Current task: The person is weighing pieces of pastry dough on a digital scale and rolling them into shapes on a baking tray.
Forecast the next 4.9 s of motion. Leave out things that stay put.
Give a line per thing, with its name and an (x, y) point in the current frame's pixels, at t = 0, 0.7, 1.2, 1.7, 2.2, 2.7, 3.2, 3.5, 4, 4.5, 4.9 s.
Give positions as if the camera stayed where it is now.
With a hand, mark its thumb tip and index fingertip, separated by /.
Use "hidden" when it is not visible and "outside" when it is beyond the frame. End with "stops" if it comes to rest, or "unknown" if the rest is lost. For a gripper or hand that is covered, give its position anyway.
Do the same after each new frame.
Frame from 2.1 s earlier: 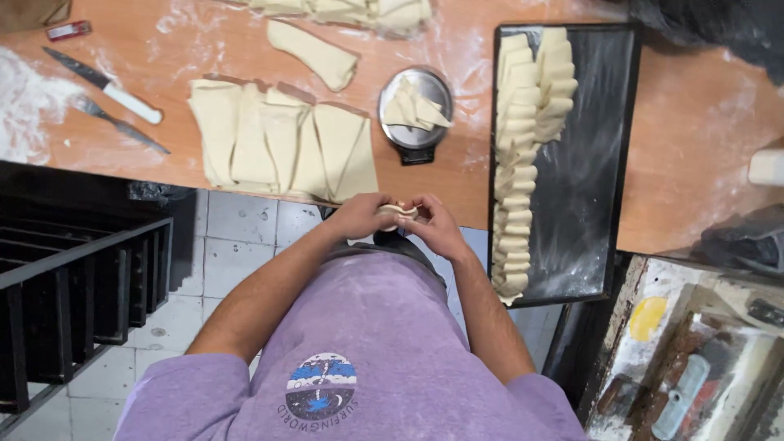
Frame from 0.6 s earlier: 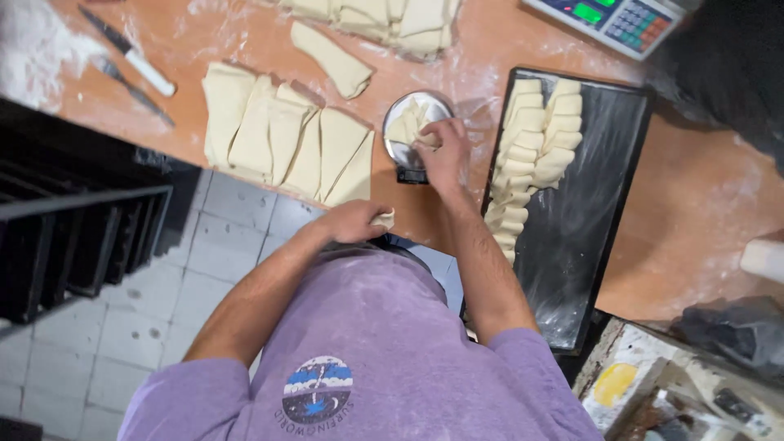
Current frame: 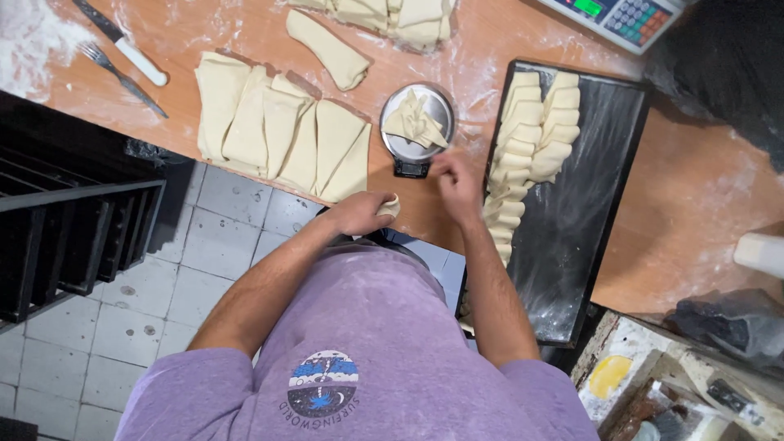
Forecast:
small dough scrap: (388, 207) (412, 216) stops
triangular dough piece: (413, 124) (413, 124) (428, 142) (437, 139) (442, 130) (425, 135) (442, 136) (444, 140) (522, 201) (587, 222) (591, 201)
left hand: (389, 218)/(391, 196) (383, 186)/(382, 172) (405, 134)/(416, 120) (417, 136)/(419, 116) (429, 131)/(423, 123) (411, 134)/(425, 116) (413, 167)/(431, 131) (418, 117)/(433, 103) (516, 197)/(509, 195) (579, 205)/(590, 188) (574, 180)/(577, 167)
right hand: (454, 173)/(445, 155) (443, 203)/(446, 197) (448, 169)/(455, 162) (452, 178)/(465, 162) (466, 188)/(471, 185) (429, 142)/(431, 129) (469, 159)/(471, 137) (473, 180)/(485, 171) (500, 204)/(508, 195) (577, 226)/(581, 227) (561, 207)/(582, 197)

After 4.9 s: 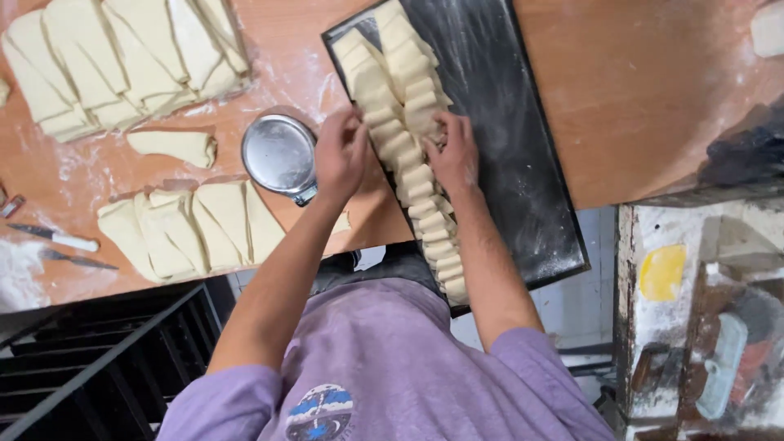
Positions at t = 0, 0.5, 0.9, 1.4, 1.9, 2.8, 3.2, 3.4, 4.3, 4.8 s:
small dough scrap: (342, 222) (342, 222) (342, 222) (342, 222) (342, 222) (342, 222) (342, 207) (335, 204) (315, 214) (353, 209)
triangular dough piece: (428, 124) (388, 135) stops
triangular dough piece: (236, 245) (236, 245) (226, 220) (167, 241) (194, 229) (94, 214) stops
left hand: (368, 126)/(360, 111) (232, 257)/(234, 251) (236, 263)/(239, 256) (214, 220)/(227, 204) (222, 193)/(225, 189) (206, 198)/(190, 184) (239, 245)/(234, 226) (256, 241)/(260, 218) (238, 250)/(243, 239) (274, 237)/(278, 230)
right hand: (424, 140)/(437, 116) (265, 244)/(262, 226) (250, 227)/(257, 217) (199, 265)/(188, 252) (250, 217)/(253, 212) (283, 205)/(299, 197) (287, 235)/(290, 224) (253, 245)/(248, 226) (239, 210)/(227, 201) (283, 242)/(287, 227)

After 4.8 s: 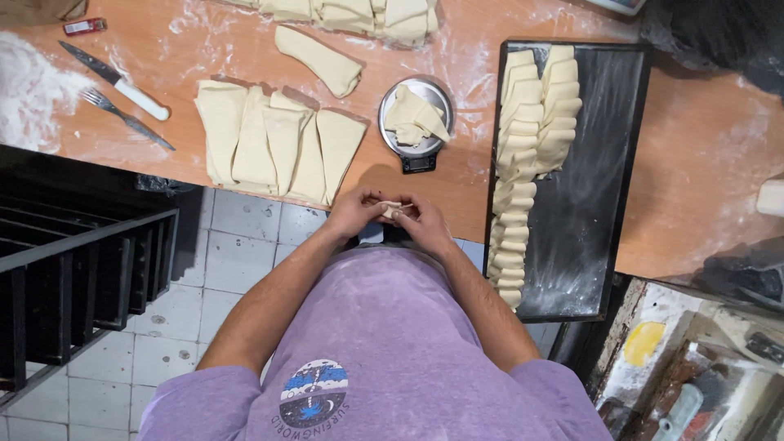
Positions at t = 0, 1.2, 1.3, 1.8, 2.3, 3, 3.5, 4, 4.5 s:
small dough scrap: (391, 209) (357, 207) stops
triangular dough piece: (415, 115) (414, 114) (420, 115) (430, 131) (435, 150) (531, 204) (580, 210) (567, 192) (558, 184)
left hand: (384, 207)/(385, 202) (376, 129)/(379, 125) (384, 123)/(385, 114) (389, 114)/(394, 107) (408, 149)/(418, 126) (520, 167)/(515, 188) (567, 199)/(579, 187) (483, 177)/(486, 162) (320, 227)/(319, 218)
right hand: (397, 215)/(399, 202) (434, 160)/(444, 145) (437, 183)/(445, 174) (448, 177)/(448, 168) (462, 183)/(463, 170) (505, 202)/(521, 190) (557, 224)/(574, 219) (551, 198)/(573, 188) (363, 146)/(370, 119)

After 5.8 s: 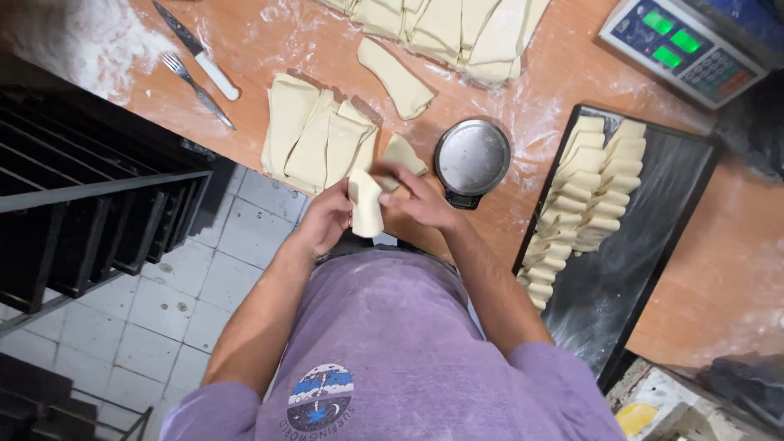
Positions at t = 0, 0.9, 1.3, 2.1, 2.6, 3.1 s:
small dough scrap: (416, 220) (416, 220) (416, 220) (412, 237) hidden hidden
triangular dough piece: (365, 203) (489, 179) (465, 164) stops
left hand: (352, 204)/(368, 181) (485, 137)/(480, 129) (418, 168)/(419, 153) (406, 245)/(405, 231) (370, 229)/(369, 221) (425, 123)/(416, 99)
right hand: (383, 197)/(378, 168) (533, 227)/(532, 233) (476, 184)/(494, 179) (416, 243)/(415, 230) (450, 192)/(456, 169) (437, 231)/(440, 218)

